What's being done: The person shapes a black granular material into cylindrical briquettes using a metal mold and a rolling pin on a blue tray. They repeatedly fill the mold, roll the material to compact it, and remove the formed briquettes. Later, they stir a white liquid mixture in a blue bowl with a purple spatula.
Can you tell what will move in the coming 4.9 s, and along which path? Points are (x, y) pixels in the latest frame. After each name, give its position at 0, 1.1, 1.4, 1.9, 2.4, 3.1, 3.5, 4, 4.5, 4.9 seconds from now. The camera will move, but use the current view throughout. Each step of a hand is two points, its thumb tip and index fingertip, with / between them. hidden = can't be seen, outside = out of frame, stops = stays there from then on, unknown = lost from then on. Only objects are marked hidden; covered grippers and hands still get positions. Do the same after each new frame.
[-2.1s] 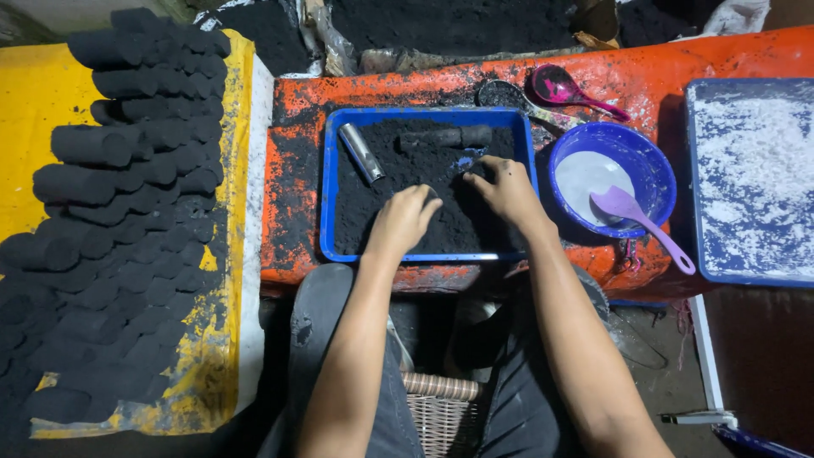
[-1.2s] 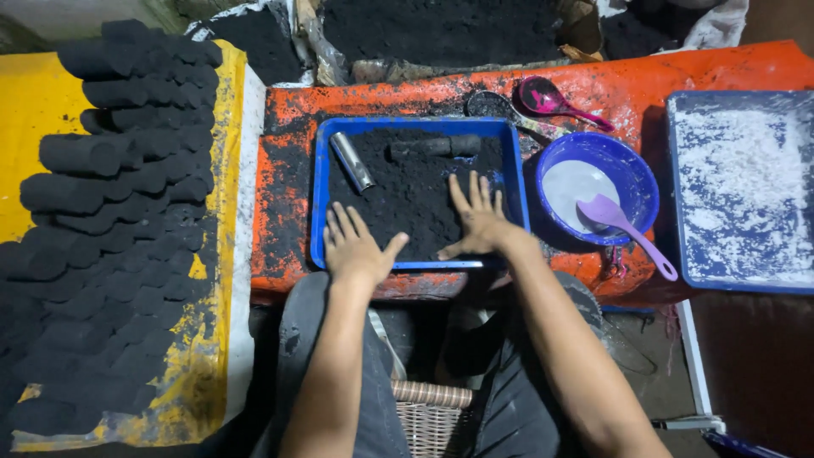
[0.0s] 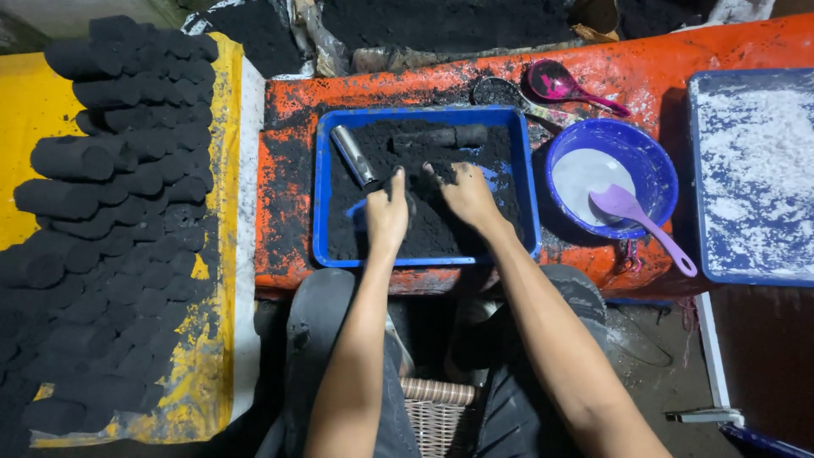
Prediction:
left hand: (396, 175)/(411, 204) (410, 219)/(365, 202) (409, 231)/(378, 225) (423, 247)/(404, 216) (409, 210)/(401, 185) (436, 198)/(392, 174) (410, 191)/(403, 170) (399, 183)/(392, 175) (394, 182)/(383, 171) (402, 182)/(397, 180)
right hand: (446, 186)/(445, 192) (475, 245)/(489, 193) (477, 240)/(498, 210) (429, 241)/(440, 215) (446, 195)/(440, 183) (418, 240)/(434, 158) (427, 201)/(418, 166) (431, 183)/(434, 153) (432, 169)/(438, 177) (448, 169)/(451, 182)

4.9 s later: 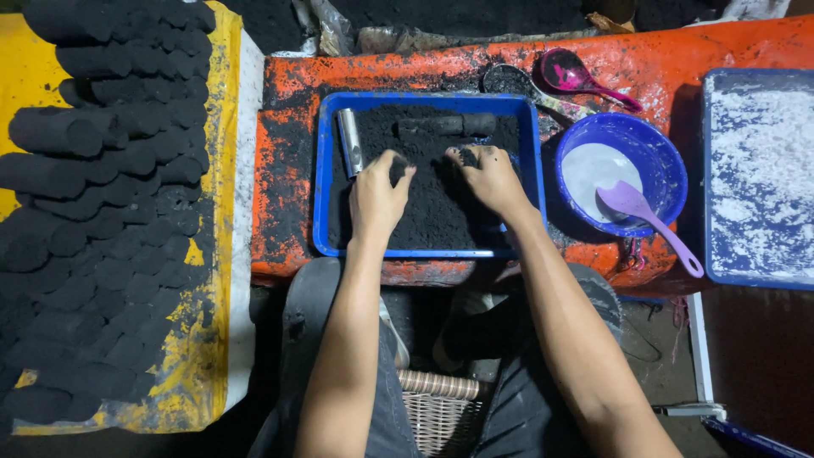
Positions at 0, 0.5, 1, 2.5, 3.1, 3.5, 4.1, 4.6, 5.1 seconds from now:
left hand: (411, 171)/(405, 168) (446, 212)/(446, 175) (418, 166)/(412, 175) (443, 180)/(396, 155) (409, 157)/(393, 148) (395, 149)/(406, 168) (410, 181)/(398, 151) (395, 179)/(389, 164) (425, 181)/(400, 140)
right hand: (459, 159)/(460, 172) (471, 148)/(483, 179) (455, 169)/(461, 167) (419, 231)/(447, 145) (434, 176)/(425, 140) (482, 173)/(475, 139) (494, 180)/(495, 141) (457, 181)/(452, 154) (439, 167)/(439, 164)

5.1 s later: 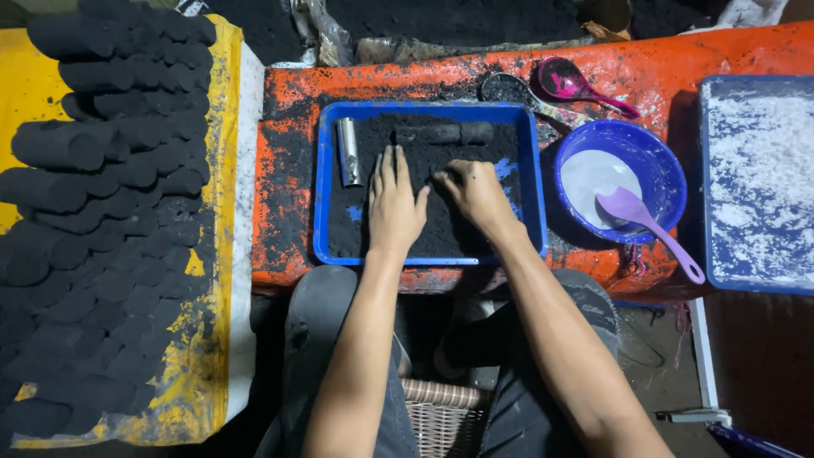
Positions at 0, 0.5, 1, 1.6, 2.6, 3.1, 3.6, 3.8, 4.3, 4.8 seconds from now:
dark cylindrical rolling pin: (443, 134) (443, 134) (444, 135) (454, 145) (442, 146) (490, 127) (414, 130) stops
black granular material: (431, 193) (430, 192) (429, 195) (430, 197) (421, 194) (431, 196) (426, 196) (432, 198) (414, 185) (416, 173)
left hand: (426, 191)/(400, 150) (415, 186)/(409, 162) (396, 180)/(384, 160) (409, 159)/(397, 147) (380, 126)/(380, 125) (422, 144)/(404, 126) (423, 161)/(421, 148) (414, 171)/(392, 150) (430, 190)/(396, 160) (408, 144)/(396, 145)
right hand: (440, 176)/(440, 173) (435, 174)/(445, 164) (478, 166)/(480, 121) (493, 138)/(504, 126) (451, 150)/(457, 139) (521, 123)/(528, 116) (441, 144)/(449, 121) (468, 147)/(487, 131) (405, 240)/(419, 154) (426, 172)/(425, 142)

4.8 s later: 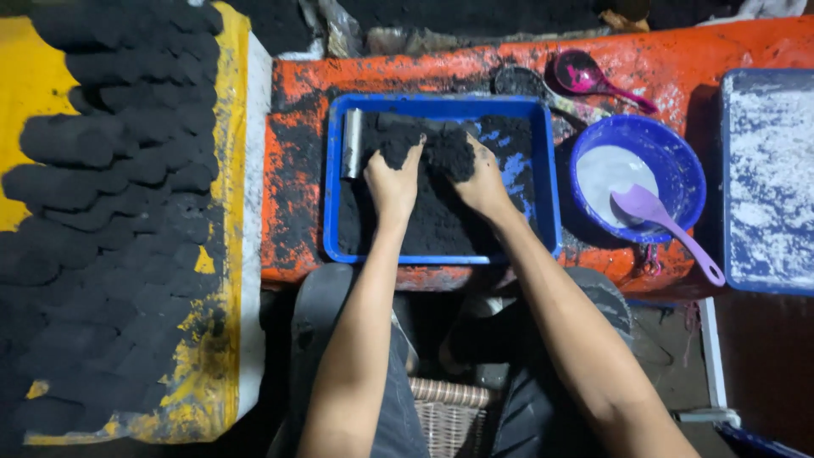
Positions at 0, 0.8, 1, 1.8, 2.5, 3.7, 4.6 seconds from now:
black granular material: (429, 169) (444, 189) (442, 189) (441, 191) (437, 171) (446, 186) (444, 190)
left hand: (421, 140)/(408, 140) (417, 153)/(415, 180) (410, 171)/(400, 156) (413, 171)/(415, 177) (453, 173)/(432, 153) (406, 152)/(406, 173) (409, 175)/(402, 170)
right hand: (439, 168)/(438, 138) (480, 177)/(478, 175) (469, 179)/(467, 148) (463, 174)/(461, 158) (428, 192)/(438, 153) (502, 157)/(504, 133) (468, 158)/(478, 139)

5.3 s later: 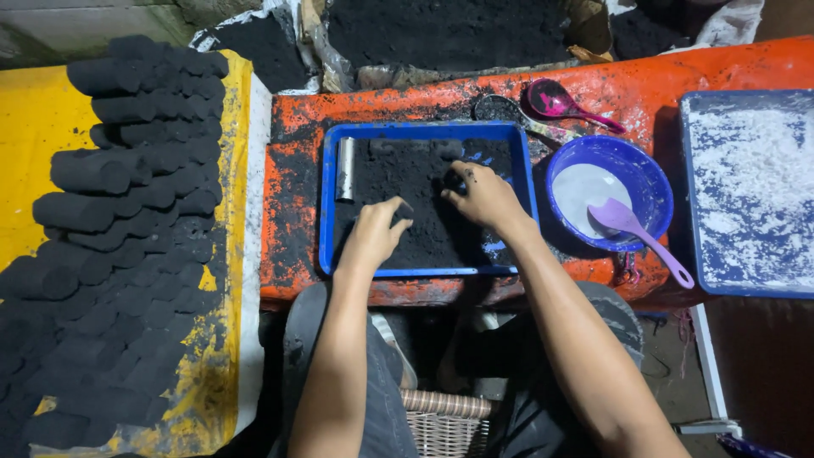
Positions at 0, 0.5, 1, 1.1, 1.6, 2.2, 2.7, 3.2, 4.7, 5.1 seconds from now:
black granular material: (427, 206) (423, 204) (416, 195) (413, 194) (426, 204) (427, 203) (424, 199) (422, 190) (423, 202) (424, 203)
left hand: (409, 225)/(411, 210) (420, 204)/(386, 169) (426, 185)/(412, 167) (415, 177)/(403, 166) (408, 180)/(398, 181) (405, 188)/(399, 169) (431, 221)/(392, 194) (416, 169)/(404, 148) (404, 231)/(405, 209) (398, 203)/(391, 194)
right hand: (447, 195)/(450, 173) (435, 263)/(445, 174) (419, 216)/(417, 173) (417, 204)/(413, 165) (455, 181)/(443, 158) (446, 187)/(440, 160) (443, 258)/(441, 180) (434, 187)/(436, 153) (441, 230)/(429, 201) (440, 227)/(436, 205)

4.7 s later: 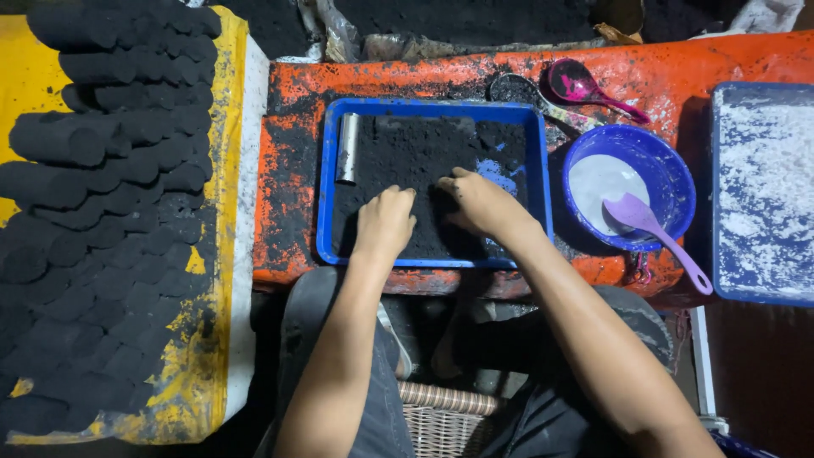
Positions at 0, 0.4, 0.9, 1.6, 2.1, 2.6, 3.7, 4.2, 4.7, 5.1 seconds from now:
black granular material: (431, 188) (432, 190) (441, 188) (425, 175) (428, 184) (438, 191) (431, 189) (436, 165) (438, 181) (438, 187)
left hand: (409, 219)/(411, 195) (405, 188)/(397, 178) (432, 217)/(443, 179) (451, 180)/(407, 153) (389, 146)/(394, 153) (411, 158)/(416, 175) (422, 178)/(389, 147) (465, 174)/(432, 152) (391, 138)/(405, 154) (412, 140)/(416, 183)
right hand: (448, 219)/(438, 188) (448, 216)/(445, 193) (471, 183)/(467, 151) (421, 215)/(433, 149) (446, 157)/(444, 155) (476, 160)/(476, 145) (430, 194)/(440, 141) (427, 224)/(443, 159) (464, 161)/(460, 157) (458, 158)/(460, 153)

